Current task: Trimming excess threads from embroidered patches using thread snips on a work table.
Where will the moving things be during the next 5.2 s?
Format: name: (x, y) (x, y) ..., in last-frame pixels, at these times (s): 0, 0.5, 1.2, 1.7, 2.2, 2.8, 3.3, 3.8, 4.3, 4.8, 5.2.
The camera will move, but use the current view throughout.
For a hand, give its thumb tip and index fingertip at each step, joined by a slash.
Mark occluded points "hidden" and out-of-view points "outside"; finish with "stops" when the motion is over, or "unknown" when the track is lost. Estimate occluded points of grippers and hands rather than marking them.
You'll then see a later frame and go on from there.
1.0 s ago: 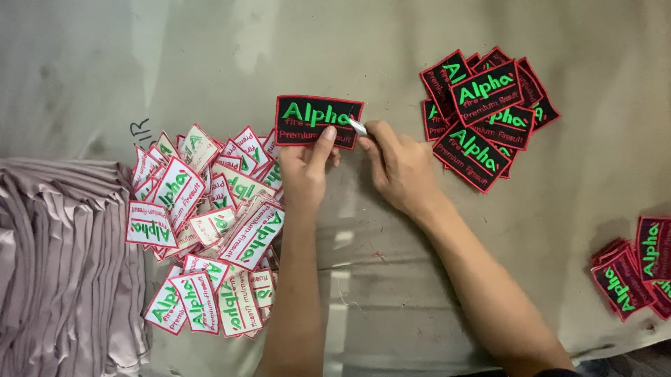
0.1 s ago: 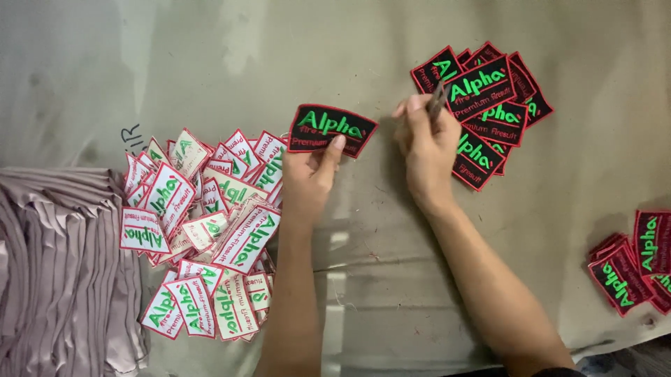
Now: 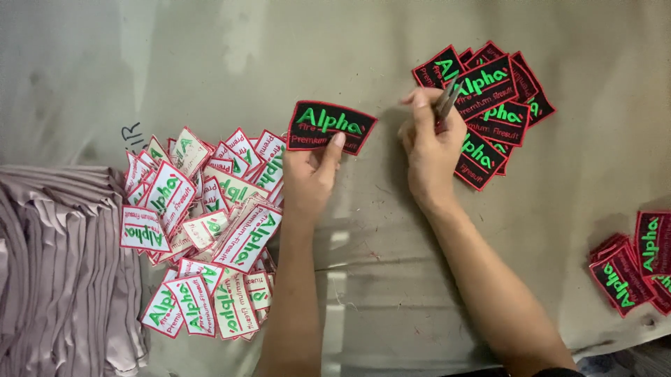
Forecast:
black embroidered Alpha patch: (331, 128) (300, 116) (307, 117) (306, 117) (300, 116) (297, 112) (298, 112) (306, 116) (302, 112) (305, 116) (304, 119)
metal thread snips: (446, 102) (364, 125) (355, 129) (364, 122) (352, 136) (349, 140) (355, 130) (365, 117) (353, 132) (349, 137) (348, 136)
left hand: (340, 137)/(339, 147) (315, 125)/(321, 131) (316, 127)/(329, 148) (311, 127)/(322, 144) (304, 124)/(314, 126) (304, 123)/(316, 142) (307, 122)/(317, 143) (313, 127)/(323, 148) stops
right hand: (418, 98)/(403, 103) (359, 134)/(364, 115) (355, 136)/(359, 120) (360, 132)/(367, 120) (352, 144)/(354, 129) (348, 145)/(351, 139) (354, 139)/(356, 121) (359, 130)/(370, 117) (353, 145)/(355, 126) (351, 146)/(352, 139) (348, 147)/(352, 134)

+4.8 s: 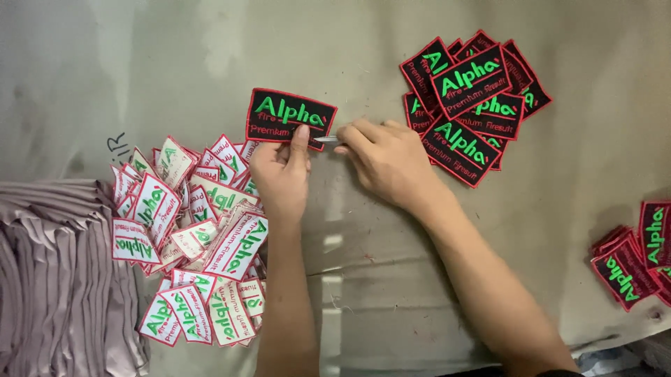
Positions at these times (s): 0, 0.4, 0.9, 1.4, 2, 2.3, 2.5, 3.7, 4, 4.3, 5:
black embroidered Alpha patch: (290, 118) (290, 121) (284, 117) (288, 119) (291, 119) (292, 118) (288, 119) (296, 120) (284, 124) (285, 130) (287, 137)
metal thread snips: (337, 138) (336, 137) (348, 128) (343, 128) (343, 130) (341, 133) (344, 130) (351, 124) (345, 128) (342, 129) (339, 135)
left hand: (303, 129)/(306, 150) (303, 128)/(307, 152) (299, 127)/(306, 145) (302, 130)/(309, 148) (303, 128)/(314, 153) (302, 130)/(311, 155) (300, 127)/(311, 154) (306, 131)/(314, 156) (298, 131)/(308, 152) (305, 135)/(306, 152) (304, 141)/(302, 130)
right hand: (338, 148)/(340, 140) (336, 149)/(339, 135) (344, 138)/(349, 122) (344, 137)/(346, 122) (341, 141)/(345, 127) (342, 141)/(343, 134) (345, 137)/(345, 134) (344, 134)/(354, 121) (341, 142)/(347, 125) (341, 141)/(345, 126) (338, 146)/(341, 130)

